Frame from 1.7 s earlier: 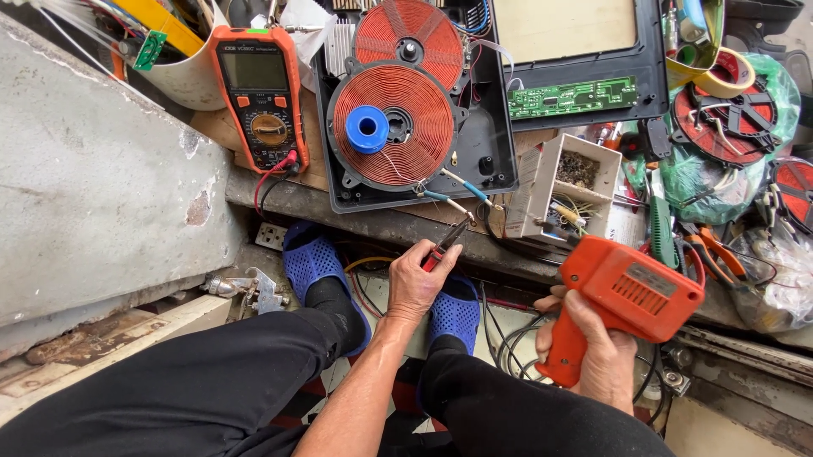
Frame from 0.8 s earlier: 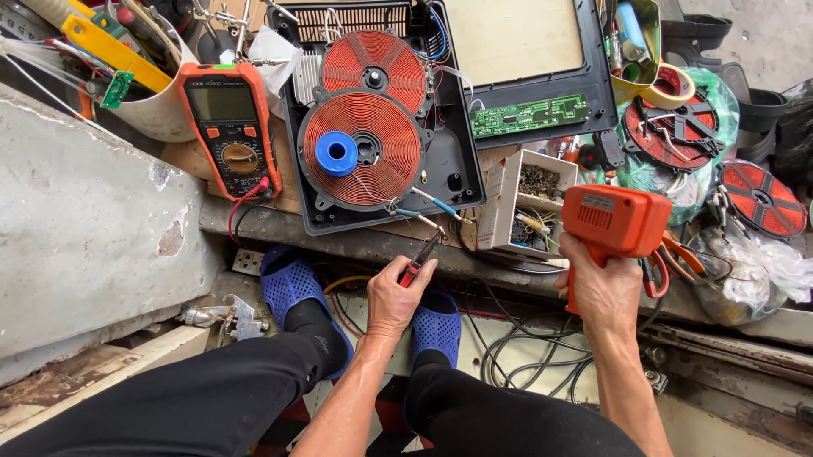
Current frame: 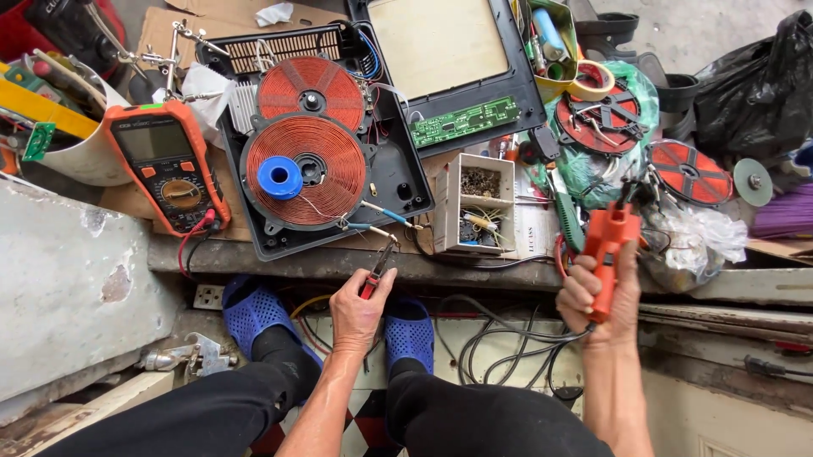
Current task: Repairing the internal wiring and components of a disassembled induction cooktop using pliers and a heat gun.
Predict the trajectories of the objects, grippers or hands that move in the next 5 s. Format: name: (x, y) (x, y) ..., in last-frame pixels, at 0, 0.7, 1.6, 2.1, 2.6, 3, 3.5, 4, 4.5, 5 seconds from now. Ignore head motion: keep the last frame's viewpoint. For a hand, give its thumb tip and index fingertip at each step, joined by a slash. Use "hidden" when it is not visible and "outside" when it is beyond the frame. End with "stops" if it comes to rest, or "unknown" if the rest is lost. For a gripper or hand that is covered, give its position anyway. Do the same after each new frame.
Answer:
orange-red soldering gun: (610, 244) (545, 235) (553, 225) stops
red-handled needle-nose pliers: (377, 273) (373, 276) (382, 306) (375, 316) (381, 300) stops
blue-sleeved coil lead with ring terminal: (371, 228) (366, 229) (369, 249) (366, 259) (365, 240) (365, 241) (367, 242) (368, 240) (370, 238) (376, 241)
left hand: (397, 275)/(379, 292) (395, 275)/(375, 295) (405, 315)/(399, 342) (399, 323)/(392, 353) (403, 314)/(391, 331) (399, 314)/(392, 329) (399, 317)/(394, 330) (401, 318)/(396, 330) (399, 311)/(392, 321) (403, 311)/(401, 334)
right hand: (639, 242)/(595, 265) (549, 252)/(527, 257) (542, 268)/(559, 261) (686, 299)/(684, 280) (421, 326)/(411, 319) (412, 321)/(400, 317) (411, 317)/(398, 313) (411, 315)/(398, 313) (419, 321)/(406, 316) (701, 286)/(691, 275)

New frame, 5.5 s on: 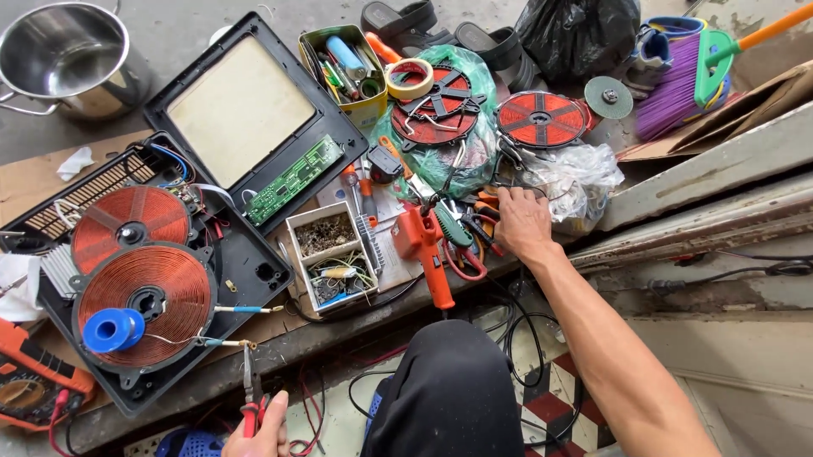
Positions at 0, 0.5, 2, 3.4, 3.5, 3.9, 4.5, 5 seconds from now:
red-handled needle-nose pliers: (252, 401) (258, 403) (245, 410) (257, 395) (259, 401) (261, 410) (275, 402) (284, 403)
yellow-orange-handled long-nose pliers: hidden hidden (498, 214) (526, 211) (506, 229) (385, 341) (315, 366) (314, 369)
orange and black cutting pliers: (489, 203) (503, 217) (511, 236) stops
blue-sleeved coil lead with ring terminal: (224, 343) (231, 344) (219, 351) (224, 345) (224, 349) (223, 356) (234, 350) (244, 348)
left hand: (280, 399)/(283, 425) (285, 403)/(292, 424) (274, 408)/(278, 432) (280, 396)/(289, 422) (283, 400)/(287, 425) (287, 412)/(293, 436) (286, 410)/(301, 426) (290, 409)/(304, 419)
right hand: (508, 218)/(504, 196) (507, 239)/(527, 234) (472, 226)/(479, 230) (533, 231)/(538, 224) (529, 252)/(534, 253) (378, 345)/(378, 344) (309, 392)/(323, 398) (310, 390)/(329, 407)

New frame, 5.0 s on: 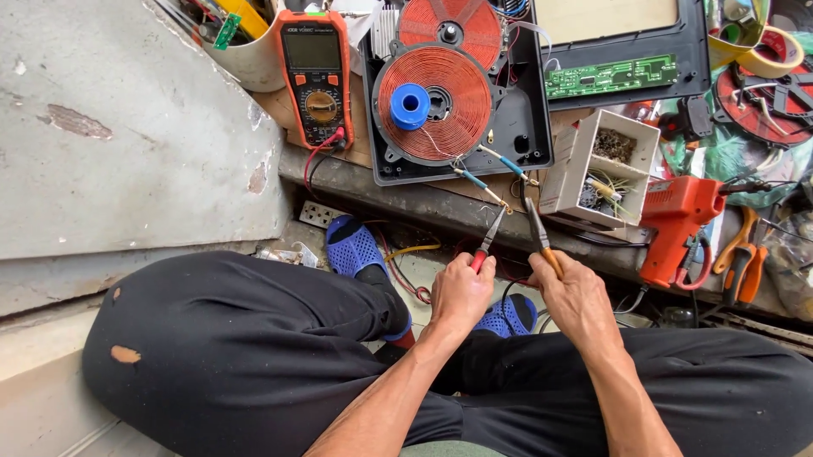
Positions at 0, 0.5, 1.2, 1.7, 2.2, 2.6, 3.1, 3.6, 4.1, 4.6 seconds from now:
yellow-orange-handled long-nose pliers: (545, 246) (534, 254) (544, 250) (562, 232) (564, 230) (565, 232) (568, 229) stops
left hand: (493, 260)/(483, 275) (494, 262)/(485, 277) (489, 262)/(482, 271) (481, 256)/(478, 255) (480, 258)/(480, 268) (481, 257)/(478, 254) (483, 254)/(480, 258) (486, 254)/(482, 267) (488, 254)/(485, 266) (498, 247)/(488, 270)
right hand: (533, 259)/(530, 282) (527, 268)/(528, 252) (535, 263)/(538, 246) (556, 247)/(559, 235) (559, 247)/(566, 236) (560, 248)/(566, 238) (563, 243)/(569, 234) stops

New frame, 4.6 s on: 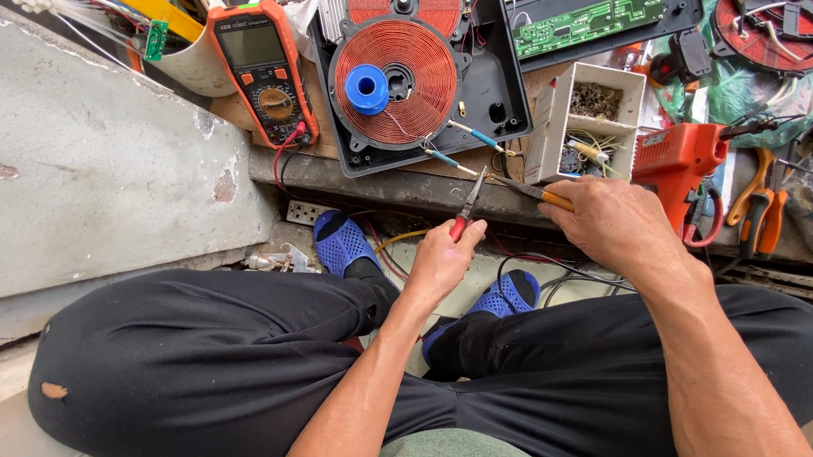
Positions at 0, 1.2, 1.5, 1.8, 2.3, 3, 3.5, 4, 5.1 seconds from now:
red-handled needle-nose pliers: (462, 217) (478, 196) (454, 193) (437, 192) (449, 187) (471, 211) (471, 225) (471, 193) (468, 192)
yellow-orange-handled long-nose pliers: (542, 196) (742, 223) (734, 194) (731, 187) (726, 205) stops
blue-sleeved coil lead with ring terminal: (455, 164) (466, 145) (466, 145) (466, 145) (466, 145) (466, 145) (466, 145) (466, 145) (455, 148)
left hand: (479, 226)/(473, 251) (458, 174)/(494, 214) (431, 171)/(470, 208) (414, 170)/(454, 206) (427, 169)/(462, 206) (447, 189)/(486, 226) (462, 204)/(484, 244) (467, 198)/(480, 238) (474, 185)/(465, 231)
right hand: (549, 209)/(558, 203) (773, 222)/(732, 218) (722, 193)/(739, 192) (743, 195)/(765, 191) outside outside (595, 209)/(605, 197) (492, 176)/(495, 169) (495, 166)/(495, 164)

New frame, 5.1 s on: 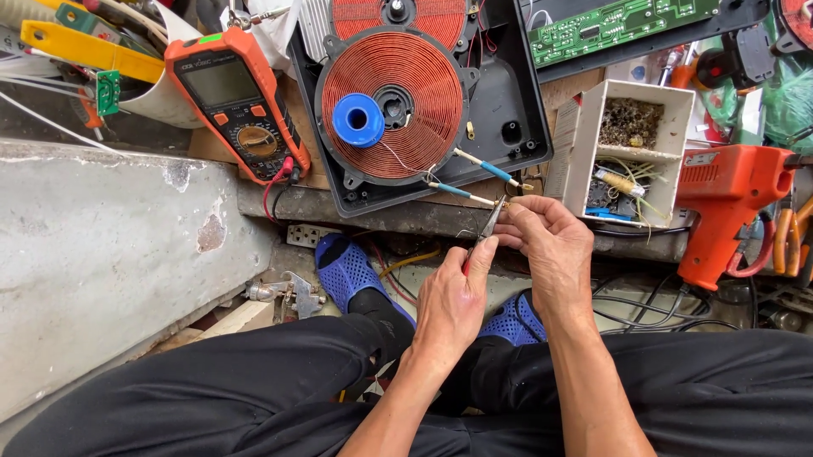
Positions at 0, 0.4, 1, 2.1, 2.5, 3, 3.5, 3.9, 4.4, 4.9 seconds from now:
left hand: (489, 240)/(478, 280) (491, 244)/(479, 284) (492, 252)/(480, 290) (490, 252)/(480, 293) (484, 247)/(493, 293) (479, 239)/(501, 288) (488, 242)/(496, 286) (489, 245)/(494, 283) (491, 247)/(492, 284) (500, 253)/(500, 290)
right hand: (514, 207)/(514, 201) (516, 216)/(515, 214) (520, 217)/(519, 217) (519, 218)/(514, 216) (535, 223)/(519, 216) (529, 222)/(515, 216) (525, 223)/(513, 218) (520, 223)/(510, 219) (519, 225)/(510, 220) (537, 235)/(522, 227)

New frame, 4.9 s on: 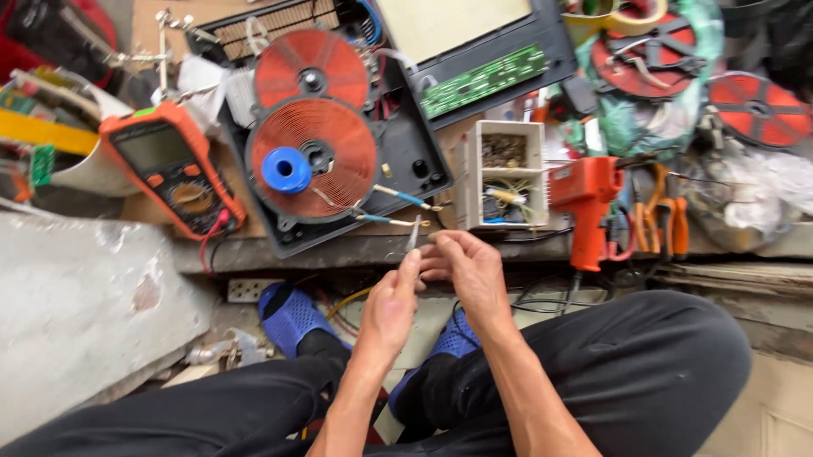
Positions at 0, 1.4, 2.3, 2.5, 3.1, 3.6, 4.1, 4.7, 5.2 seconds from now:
red-handled needle-nose pliers: (412, 248) (403, 258) (407, 265) (407, 264) (404, 266) (402, 279) (396, 297) (463, 308) (436, 256)
blue-sleeved coil lead with ring terminal: (387, 221) (375, 209) (375, 209) (375, 209) (375, 209) (375, 209) (375, 209) (375, 209) (376, 220)
left hand: (413, 256)/(425, 294) (422, 263)/(425, 286) (423, 272)/(428, 296) (424, 269)/(429, 294) (421, 275)/(427, 299) (418, 285)/(425, 304) (411, 312)/(409, 332) (383, 272)/(392, 266) (385, 221)/(383, 229)
right hand: (444, 239)/(432, 236) outside/(801, 274) (794, 277)/(778, 264) (793, 274)/(776, 262) (773, 272)/(755, 262) (766, 281)/(754, 274) (442, 311)/(420, 323) (452, 311)/(444, 300) (417, 250)/(415, 251)

